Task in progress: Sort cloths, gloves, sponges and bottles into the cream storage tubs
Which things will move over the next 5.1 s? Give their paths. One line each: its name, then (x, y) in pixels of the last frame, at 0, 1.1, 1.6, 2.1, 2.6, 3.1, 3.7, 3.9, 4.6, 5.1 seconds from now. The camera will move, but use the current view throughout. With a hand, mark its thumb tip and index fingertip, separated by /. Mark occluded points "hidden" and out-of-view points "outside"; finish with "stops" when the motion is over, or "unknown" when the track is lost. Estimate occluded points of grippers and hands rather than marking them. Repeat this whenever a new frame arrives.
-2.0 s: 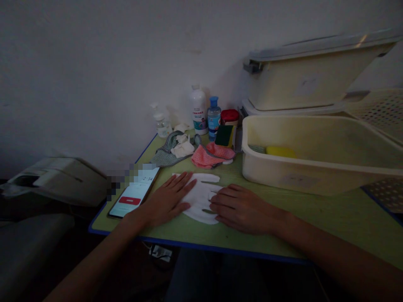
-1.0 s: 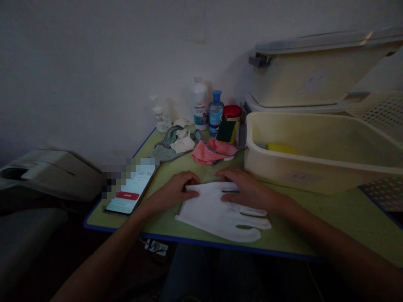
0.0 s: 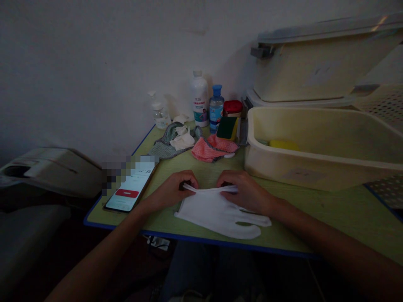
white fabric gloves: (219, 212) (216, 213) (214, 211) (212, 209) (211, 208) (212, 209) (213, 213) (217, 212) (214, 201) (216, 194)
left hand: (195, 191)/(196, 191) (189, 187)/(191, 187) (190, 184)/(196, 185) (189, 181)/(192, 182) (188, 180)/(191, 183) (185, 177)/(188, 177) (198, 185)/(206, 177) (214, 206)/(216, 182) (209, 202)/(208, 178) (217, 205)/(217, 177)
right hand: (224, 192)/(217, 192) (233, 203)/(223, 208) (231, 201)/(228, 208) (226, 203)/(225, 209) (225, 209)/(226, 217) (219, 204)/(206, 194) (219, 204)/(204, 197) (219, 205)/(208, 201) (219, 189)/(213, 184) (231, 176)/(221, 173)

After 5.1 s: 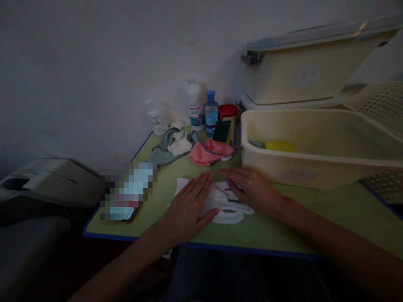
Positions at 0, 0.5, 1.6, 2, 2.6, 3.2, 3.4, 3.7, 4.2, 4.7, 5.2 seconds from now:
white fabric gloves: (214, 198) (217, 201) (206, 201) (206, 201) (207, 201) (207, 201) (206, 201) (206, 200) (207, 199) stops
left hand: (216, 209)/(214, 181) (223, 217)/(219, 183) (180, 180)/(186, 179) (179, 179)/(182, 179) (179, 179)/(183, 180) (181, 177)/(179, 177) (182, 179)/(178, 180) (186, 188)/(179, 174) (192, 168)/(184, 153) (196, 170)/(200, 165) (196, 168)/(201, 167)
right hand: (228, 179)/(218, 176) (221, 187)/(216, 182) (225, 200)/(219, 201) (226, 199)/(211, 197) (227, 200)/(221, 203) (224, 196)/(211, 196) (224, 197)/(211, 198) (225, 198)/(212, 199) (222, 216)/(213, 203) (225, 218)/(211, 203) (225, 216)/(209, 202)

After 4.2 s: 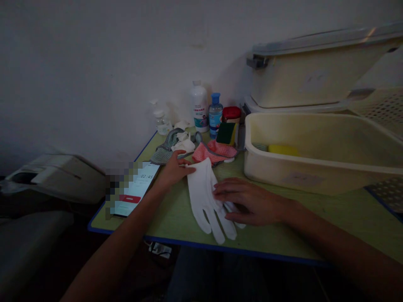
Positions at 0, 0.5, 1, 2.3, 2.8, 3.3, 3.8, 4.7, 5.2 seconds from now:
white fabric gloves: (209, 200) (207, 200) (208, 197) (203, 189) (205, 190) (209, 200) (216, 203) (221, 203) (218, 207)
left hand: (195, 168)/(188, 153) (199, 170)/(203, 165) (199, 168)/(204, 167) (193, 165)/(199, 163) (195, 166)/(202, 165) (204, 190)/(216, 188) (209, 204)/(226, 194) (209, 223)/(231, 208) (216, 243)/(230, 209)
right hand: (224, 217)/(215, 204) (227, 219)/(213, 204) (227, 217)/(212, 203) (220, 211)/(210, 195) (227, 203)/(214, 197) (227, 203)/(214, 202) (230, 203)/(223, 210) (235, 189)/(224, 193) (217, 206)/(204, 187)

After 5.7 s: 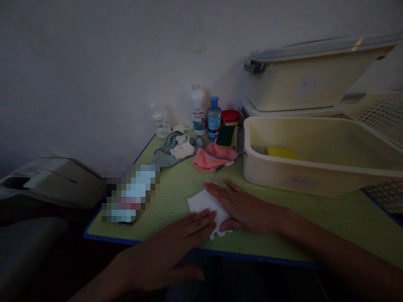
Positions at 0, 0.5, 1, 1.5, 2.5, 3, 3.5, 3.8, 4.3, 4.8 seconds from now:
white fabric gloves: (212, 208) (205, 209) (205, 210) (214, 207) (219, 188) (219, 185) (221, 184) (222, 183) (221, 184) (221, 181)
left hand: (201, 267)/(216, 227) (196, 198)/(208, 198) (194, 197)/(205, 201) (206, 188)/(207, 191) (212, 179)/(207, 175) (213, 180)/(208, 173) (214, 181)/(210, 175) (211, 183)/(212, 175) (206, 179)/(206, 184) (211, 174)/(207, 170)
right hand: (218, 233)/(205, 190) (219, 238)/(206, 217) (225, 233)/(207, 217) (219, 228)/(210, 204) (220, 189)/(225, 176) (220, 186)/(225, 171) (222, 186)/(221, 173) (228, 187)/(226, 172) (235, 188)/(230, 182) (239, 189)/(228, 186)

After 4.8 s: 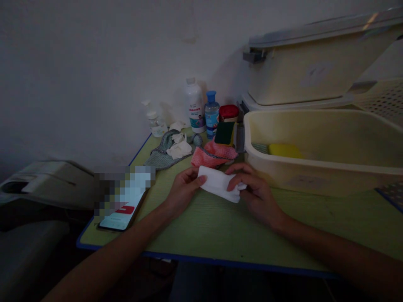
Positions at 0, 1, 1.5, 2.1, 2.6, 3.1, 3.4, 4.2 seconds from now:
white fabric gloves: (220, 184) (218, 186) (215, 184) (221, 181) (215, 189) (212, 191) (213, 192) (219, 200)
left hand: (209, 176)/(205, 172) (208, 177)/(206, 174) (204, 176)/(207, 172) (216, 193)/(209, 180) (225, 203)/(222, 188) (224, 209)/(221, 189) (223, 208)/(219, 203) (233, 216)/(229, 210)
right hand: (240, 192)/(228, 191) (216, 191)/(219, 192) (215, 189)/(218, 186) (221, 185)/(223, 175) (216, 200)/(218, 186) (220, 194)/(223, 191) (221, 191)/(219, 188) (208, 199)/(197, 192)

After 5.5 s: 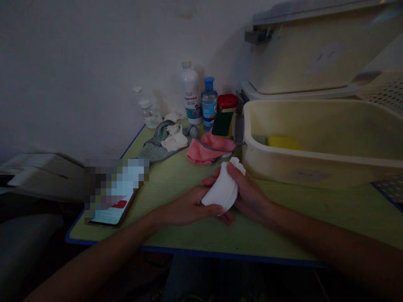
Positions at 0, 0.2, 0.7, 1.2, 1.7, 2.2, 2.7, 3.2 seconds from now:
white fabric gloves: (224, 189) (224, 191) (224, 183) (216, 171) (221, 180) (344, 96) (324, 160) (327, 162)
left hand: (231, 212)/(235, 218) (230, 216)/(234, 226) (229, 207)/(235, 208) (224, 192)/(226, 187) (227, 214)/(227, 189) (223, 208)/(226, 193) (223, 208)/(227, 197) (223, 212)/(228, 200)
right hand: (223, 160)/(218, 173) (223, 161)/(219, 174) (227, 172)/(212, 172) (223, 171)/(222, 166) (232, 179)/(233, 169) (333, 100)/(343, 79) (307, 138)/(315, 129) (310, 148)/(312, 132)

